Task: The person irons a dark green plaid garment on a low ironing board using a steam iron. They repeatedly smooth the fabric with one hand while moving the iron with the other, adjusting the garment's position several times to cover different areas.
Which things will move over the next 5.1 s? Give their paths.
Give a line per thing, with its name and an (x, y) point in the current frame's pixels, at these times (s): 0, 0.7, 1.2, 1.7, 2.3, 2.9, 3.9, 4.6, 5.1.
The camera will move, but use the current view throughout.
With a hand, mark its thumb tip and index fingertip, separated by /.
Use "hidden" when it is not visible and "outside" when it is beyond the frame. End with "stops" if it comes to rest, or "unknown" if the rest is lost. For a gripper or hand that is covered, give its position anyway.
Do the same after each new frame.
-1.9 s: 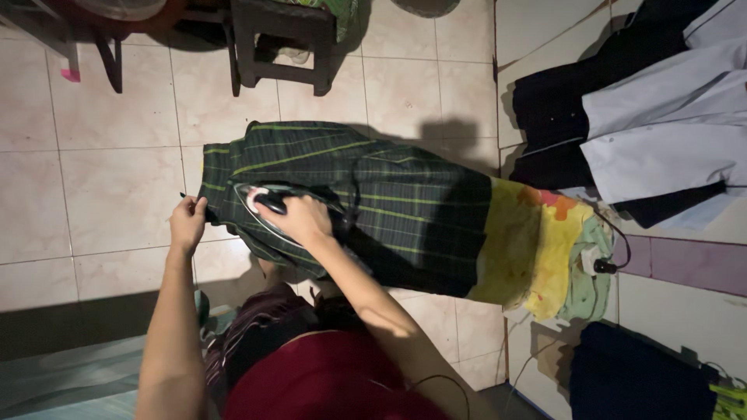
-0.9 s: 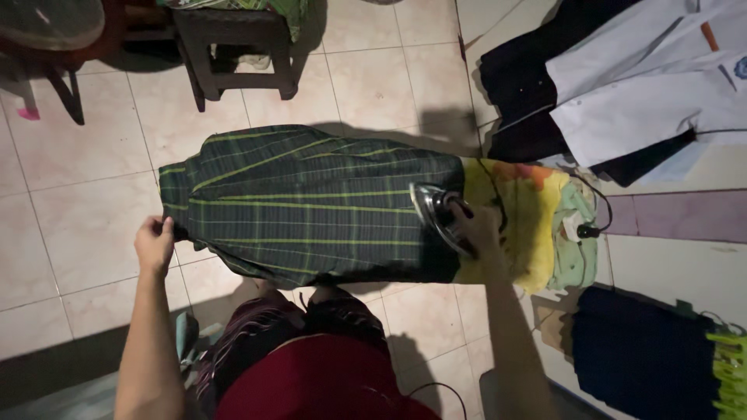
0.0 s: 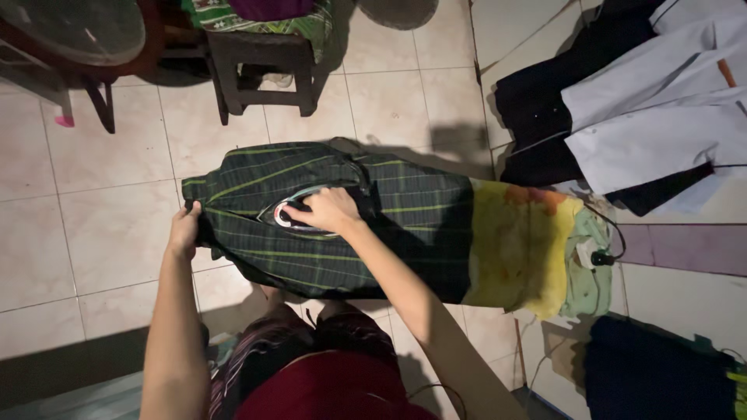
steam iron: (306, 213) (456, 213) (363, 188) (264, 195) (250, 199) (349, 189) (250, 199) (389, 196) (483, 225)
right hand: (287, 212)/(310, 212) (466, 195)/(469, 202) (358, 175)/(377, 192) (257, 191)/(291, 198) (239, 200)/(273, 203) (358, 175)/(377, 187) (230, 201)/(265, 203) (398, 181)/(407, 195) (498, 210)/(509, 201)

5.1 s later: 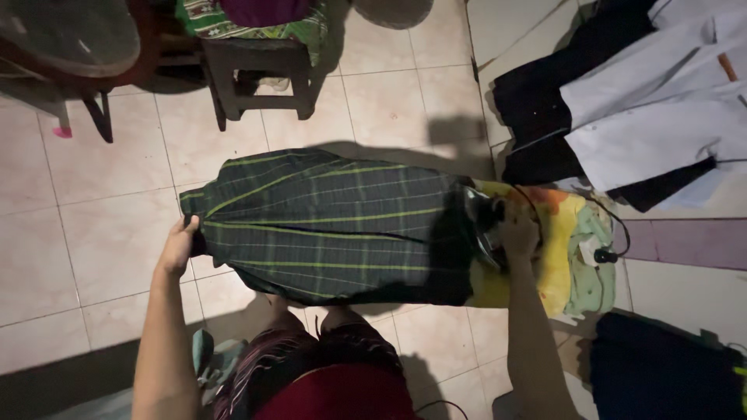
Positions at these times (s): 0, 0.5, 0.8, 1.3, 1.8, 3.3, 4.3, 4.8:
steam iron: (488, 226) (541, 238) (553, 251) stops
dark green plaid garment: (331, 229) (337, 228) (332, 228) (340, 227) (357, 237) (364, 211) (332, 224) (334, 226)
left hand: (196, 215)/(206, 212) (209, 216)/(228, 218) (232, 265)/(231, 265) (192, 259)/(216, 262) (226, 219)/(223, 216) (226, 174)/(227, 173) (185, 208)/(174, 209) (298, 280)/(306, 240)
right hand: (503, 209)/(514, 199) (537, 202)/(560, 195) (464, 184)/(482, 178) (501, 232)/(509, 234) (545, 295)/(552, 293) (523, 183)/(534, 184) (461, 260)/(465, 244) (449, 304)/(463, 300)

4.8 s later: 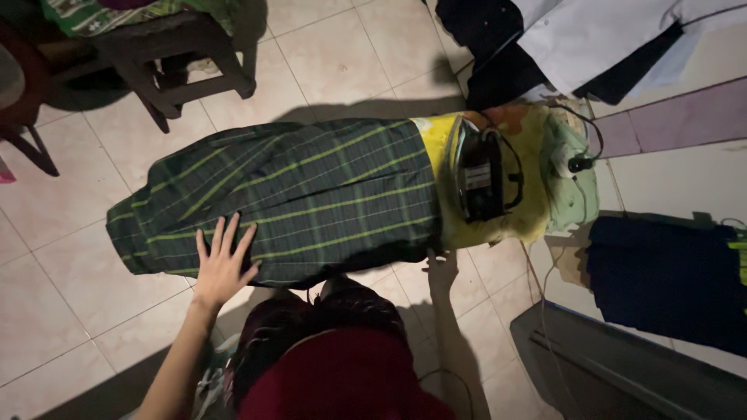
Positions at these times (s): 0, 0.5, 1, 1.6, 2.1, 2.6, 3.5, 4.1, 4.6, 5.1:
steam iron: (479, 173) (479, 173) (479, 173) (479, 173) (479, 173) (479, 173) (479, 173) (489, 168) (440, 180) (195, 275)
left hand: (261, 266)/(254, 225) (276, 264)/(261, 219) (241, 232)/(229, 208) (124, 218)/(117, 223) (119, 217)/(110, 222) (266, 251)/(257, 221) (320, 246)/(308, 210) (310, 243)/(295, 206) (215, 267)/(185, 242) (120, 260)/(101, 263)
right hand: (428, 249)/(442, 241) (442, 233)/(463, 222) (395, 181)/(392, 172) (395, 179)/(397, 171) (394, 147)/(397, 140) (420, 188)/(415, 183) (410, 240)/(422, 216) (476, 169)/(505, 161) (472, 119)/(482, 112) (285, 231)/(300, 224)

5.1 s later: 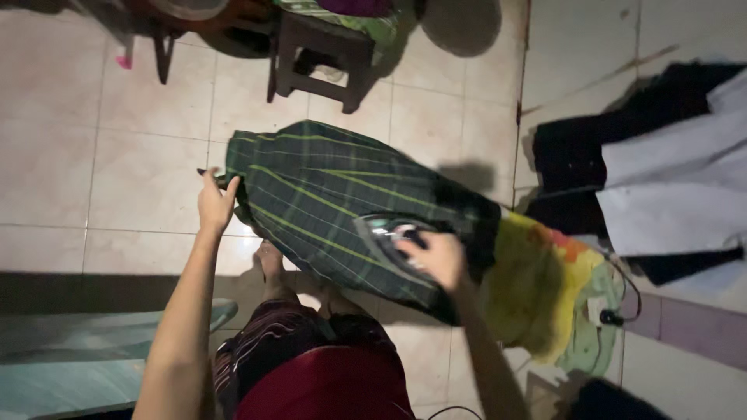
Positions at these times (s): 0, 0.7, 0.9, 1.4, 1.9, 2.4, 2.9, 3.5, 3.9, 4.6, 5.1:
steam iron: (403, 247) (319, 217) (317, 210) (301, 210) (377, 252) (467, 310) (395, 267) (372, 227) (476, 267) (445, 226) (357, 189)
dark green plaid garment: (356, 219) (374, 228) (377, 228) (376, 230) (369, 223) (363, 221) (361, 219) (370, 216) (366, 216) (365, 213) (374, 220)
left hand: (236, 180)/(220, 172) (246, 182)/(240, 184) (247, 186)/(239, 187) (248, 185)/(241, 186) (248, 183)/(242, 183) (242, 182)/(236, 184) (243, 190)/(228, 178) (243, 186)/(238, 188) (242, 186)/(237, 189) (253, 163)/(249, 159) (263, 167)/(254, 162)
right hand: (400, 244)/(407, 245) (301, 215)/(330, 209) (297, 199)/(327, 206) (280, 204)/(311, 208) (365, 249)/(387, 253) (462, 312)/(473, 299) (380, 267)/(398, 267) (355, 224)/(377, 233) (478, 258)/(480, 254) (435, 218)/(450, 222) (338, 182)/(363, 190)

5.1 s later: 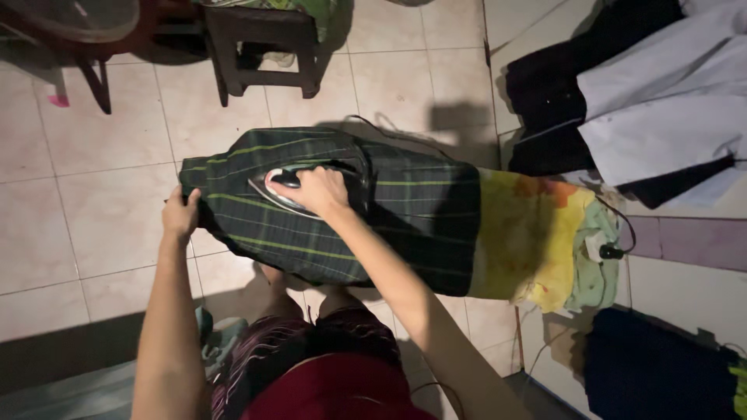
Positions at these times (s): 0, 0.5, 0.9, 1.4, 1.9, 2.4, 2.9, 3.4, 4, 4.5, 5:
steam iron: (296, 190) (313, 188) (435, 189) (456, 201) (348, 191) (457, 199) (365, 238) (306, 232) (444, 226) (346, 234) (250, 221)
left hand: (199, 189)/(189, 186) (198, 190)/(191, 188) (191, 189)/(190, 187) (188, 189)/(188, 186) (185, 184)/(185, 180) (185, 189)/(182, 185) (223, 221)/(211, 195) (220, 227)/(222, 198) (227, 222)/(229, 194) (191, 213)/(177, 208) (188, 209)/(185, 210)
right hand: (271, 190)/(305, 189) (297, 189)/(327, 186) (428, 189)/(432, 185) (441, 204)/(441, 199) (314, 200)/(339, 190) (461, 187)/(470, 180) (393, 246)/(396, 230) (305, 229)/(334, 221) (447, 216)/(459, 215) (343, 247)/(366, 234) (237, 220)/(272, 212)

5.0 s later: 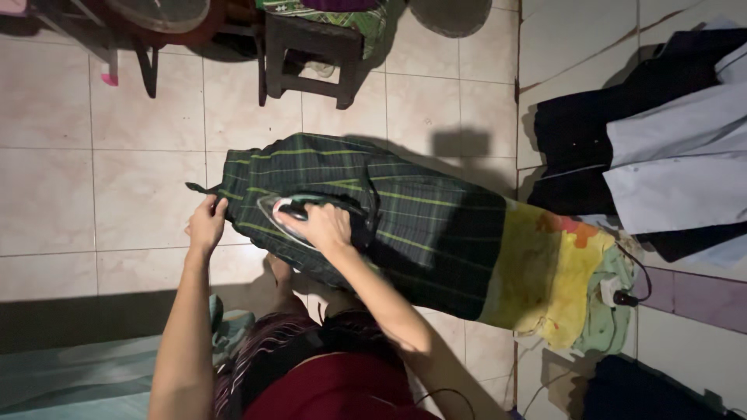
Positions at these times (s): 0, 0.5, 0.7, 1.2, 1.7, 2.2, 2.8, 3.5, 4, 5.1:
steam iron: (301, 220) (382, 237) (445, 253) (568, 276) (614, 283) stops
dark green plaid garment: (362, 222) (363, 221) (360, 217) (361, 217) (369, 216) (355, 220) (394, 228) (369, 221) (367, 221) (368, 214)
left hand: (225, 200)/(221, 200) (231, 200)/(223, 197) (228, 197)/(221, 196) (232, 179)/(227, 181) (274, 204)/(268, 194) (255, 279)/(248, 274) (331, 181)/(323, 170) (247, 190)/(253, 192) (234, 186)/(239, 185) (328, 264)/(356, 238)
right hand: (278, 218)/(309, 214) (358, 228)/(379, 239) (425, 239)/(436, 248) (560, 244)/(561, 249) (560, 223)/(568, 222) (497, 203)/(499, 206) (592, 333)/(584, 332) (481, 303)/(491, 307) (472, 237)/(475, 231) (484, 296)/(486, 289)

